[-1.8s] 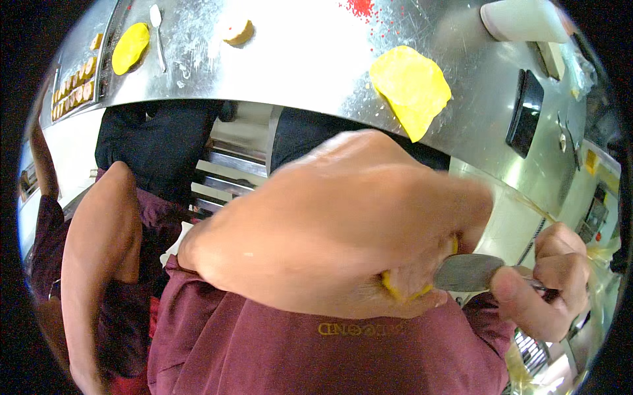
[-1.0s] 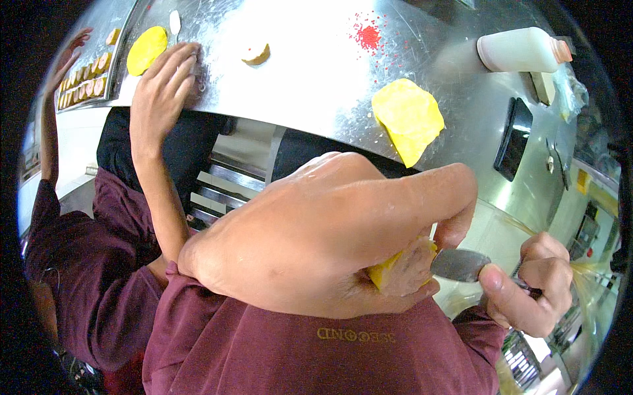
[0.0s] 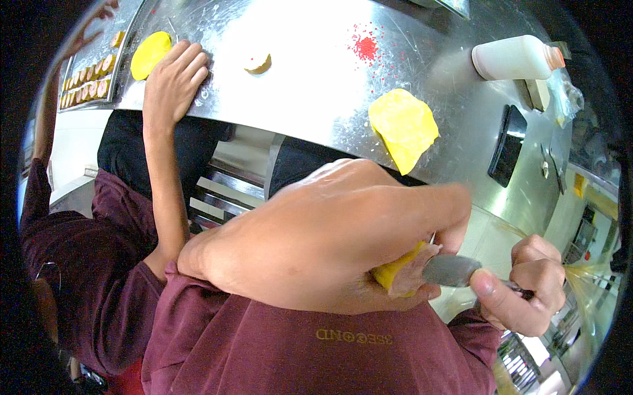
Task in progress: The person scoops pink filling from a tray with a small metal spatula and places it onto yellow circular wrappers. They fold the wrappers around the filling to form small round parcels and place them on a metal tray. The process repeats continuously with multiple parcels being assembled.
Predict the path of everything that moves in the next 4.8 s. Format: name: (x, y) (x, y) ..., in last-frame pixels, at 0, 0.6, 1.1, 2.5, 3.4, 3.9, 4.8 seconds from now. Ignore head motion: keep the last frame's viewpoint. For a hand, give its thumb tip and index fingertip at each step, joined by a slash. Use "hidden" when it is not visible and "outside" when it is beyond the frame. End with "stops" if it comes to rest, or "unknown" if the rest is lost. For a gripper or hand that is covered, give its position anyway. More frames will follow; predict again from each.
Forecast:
small metal spatula: (469, 274) (456, 267) (459, 252) (411, 185) (447, 147) (458, 146) (445, 1)
yellow dumpling with pink filling: (405, 270) (404, 283) (397, 268) (316, 87) (282, 55) (266, 41) (266, 41)
yellow round dumpling wrapper: hidden hidden hidden hidden hidden (402, 123) (324, 113)
left hand: (429, 290)/(413, 265) (429, 296)/(423, 269) (428, 282)/(392, 253) (335, 113)/(333, 88) (303, 44)/(299, 14) (392, 141)/(394, 133) (313, 89)/(321, 75)
right hand: (455, 276)/(461, 289) (449, 275)/(448, 284) (451, 260)/(455, 265) (439, 220)/(430, 186) (469, 180)/(462, 156) (468, 178)/(473, 159) (467, 14)/(458, 8)

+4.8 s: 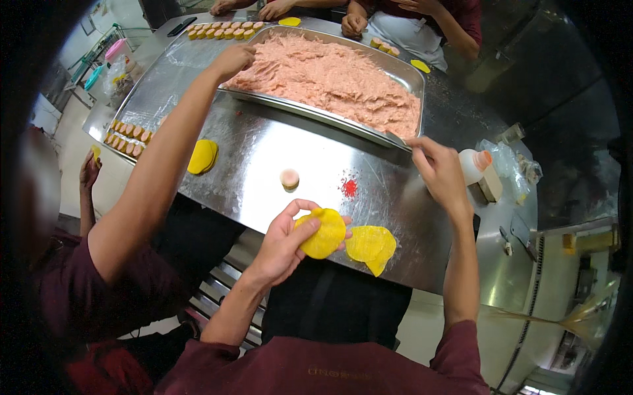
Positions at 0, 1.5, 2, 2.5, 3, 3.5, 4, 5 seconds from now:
small metal spatula: (404, 143) (371, 116) (375, 110) (371, 119) (344, 191) (350, 187) (349, 194) (358, 191)
yellow round dumpling wrapper: (320, 233) (305, 232) (318, 227) (318, 207) (321, 198) (312, 190) (322, 190) (325, 193)
left hand: (315, 218)/(320, 209) (302, 218)/(320, 214) (317, 214)/(335, 207) (310, 192)/(326, 186) (313, 172)/(337, 165) (302, 173)/(326, 158) (315, 172)/(337, 157) (311, 173)/(332, 157)
right hand: (417, 151)/(413, 145) (375, 114)/(370, 117) (378, 107)/(374, 108) (379, 118)/(369, 115) (382, 213)/(349, 191) (386, 214)/(363, 189) (383, 220)/(359, 197) (378, 214)/(372, 196)

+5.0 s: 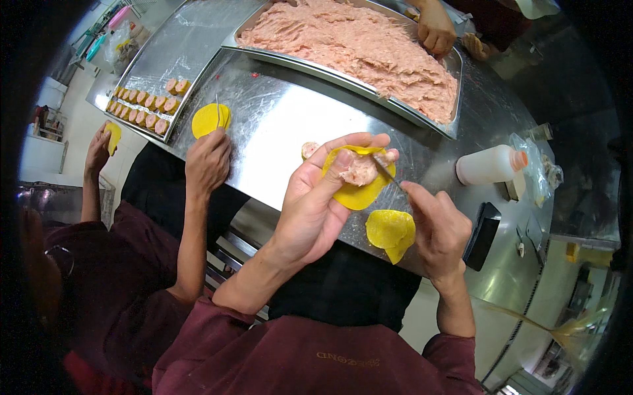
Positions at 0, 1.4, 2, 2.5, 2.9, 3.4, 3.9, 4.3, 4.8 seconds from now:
small metal spatula: (390, 175) (399, 78) (391, 76) (397, 84) (373, 89) (377, 92) (354, 142) (395, 150) (396, 179)
yellow round dumpling wrapper: (356, 176) (306, 175) (301, 174) (321, 125) (351, 103) (346, 106) (335, 124) (359, 160) (369, 189)
left hand: (343, 152)/(366, 134) (297, 160)/(318, 145) (296, 162)/(314, 142) (308, 108)/(323, 104) (336, 81)/(354, 82) (337, 90)/(351, 87) (315, 100)/(341, 99) (363, 153)/(372, 130) (376, 180)/(390, 169)
right hand: (408, 202)/(406, 183) (407, 79)/(405, 81) (405, 80)/(397, 83) (411, 87)/(406, 86) (390, 96)/(384, 92) (396, 95)/(389, 90) (397, 164)/(374, 144) (430, 179)/(412, 157) (436, 206)/(418, 185)

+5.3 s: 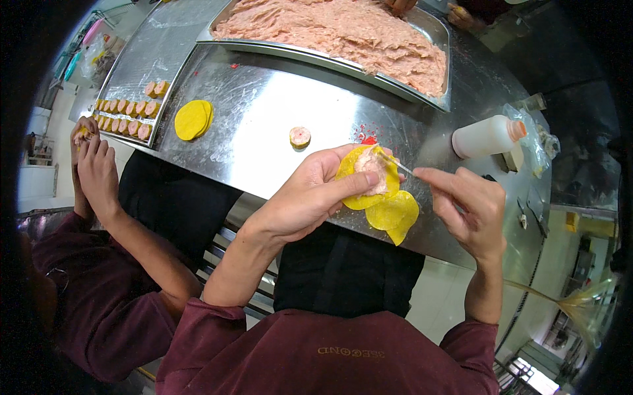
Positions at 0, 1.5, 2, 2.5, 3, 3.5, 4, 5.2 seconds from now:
small metal spatula: (403, 168) (442, 286) (425, 272) (429, 281) (431, 281) (436, 281) (437, 281) (432, 278)
yellow round dumpling wrapper: (368, 176) (396, 282) (390, 274) (396, 278) (397, 287) (397, 287) (394, 287) (387, 275)
left hand: (380, 172)/(390, 161) (413, 306)/(404, 277) (413, 294)/(400, 260) (408, 300)/(399, 271) (418, 303)/(397, 285) (422, 303)/(404, 284) (423, 298)/(399, 280) (422, 288)/(395, 275)
right hand: (439, 191)/(423, 170) (447, 300)/(425, 281) (445, 285)/(431, 272) (442, 293)/(436, 283) (445, 300)/(437, 289) (445, 299)/(437, 291) (444, 301)/(438, 290) (438, 291)/(432, 281)

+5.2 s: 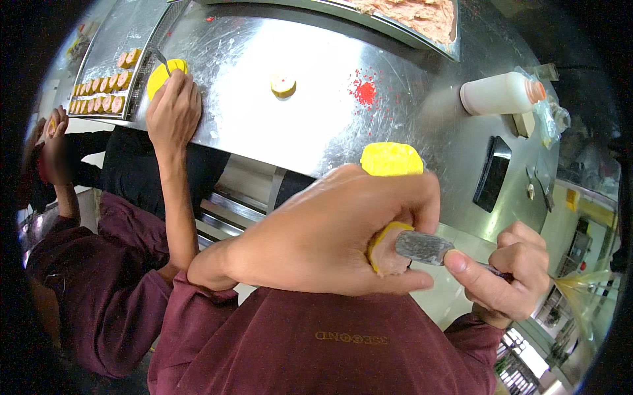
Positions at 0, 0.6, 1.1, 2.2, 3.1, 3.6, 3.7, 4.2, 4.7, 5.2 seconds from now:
small metal spatula: (442, 253) (454, 40) (435, 21) (417, 6) (430, 16) (426, 219) (424, 221) (432, 237) (432, 246) (438, 252)
yellow round dumpling wrapper: (390, 249) (340, 199) (297, 210) (305, 207) (310, 175) (376, 196) (379, 209) (388, 243) (387, 254) (391, 263)
left hand: (432, 268)/(400, 250) (376, 224)/(384, 189) (344, 256)/(308, 227) (353, 249)/(310, 222) (358, 215)/(329, 186) (403, 234)/(380, 200) (407, 246)/(383, 212) (417, 272)/(399, 236) (409, 277)/(405, 238) (417, 277)/(398, 252)
right hand: (448, 268)/(444, 260) (474, 58)/(466, 47) (447, 23)/(443, 21) (428, 9)/(423, 7) (448, 25)/(433, 22) (458, 246)/(440, 222) (454, 250)/(434, 225) (465, 279)/(444, 250) (452, 281)/(443, 255) (449, 274)/(441, 263)

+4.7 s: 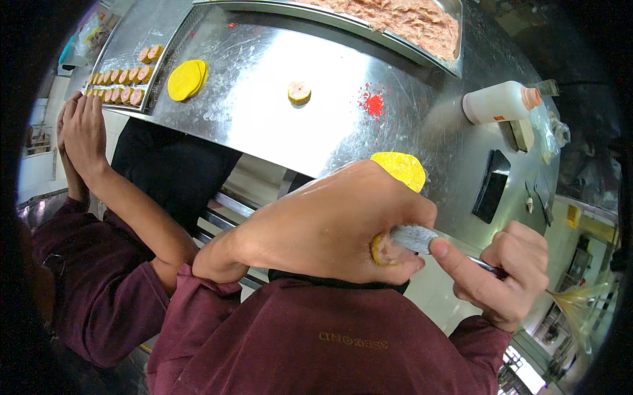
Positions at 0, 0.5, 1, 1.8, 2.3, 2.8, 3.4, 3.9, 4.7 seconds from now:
small metal spatula: (431, 243) (437, 248) (441, 252) (454, 257) (452, 260) (451, 263) (440, 267) (440, 266) (462, 253)
yellow round dumpling wrapper: (390, 248) (394, 256) (395, 261) (389, 253) (392, 262) (389, 258) (401, 274) (403, 275) (399, 257)
left hand: (410, 271)/(406, 234) (417, 271)/(400, 246) (420, 279)/(404, 250) (429, 281)/(402, 258) (417, 288)/(396, 262) (422, 287)/(401, 262) (424, 290)/(408, 265) (425, 292)/(407, 267) (423, 287)/(402, 258)
right hand: (450, 278)/(441, 249) (447, 271)/(440, 255) (445, 273)/(443, 261) (450, 270)/(452, 267) (448, 275)/(449, 271) (445, 276)/(449, 275) (439, 282)/(442, 280) (444, 283)/(442, 279) (451, 269)/(458, 262)

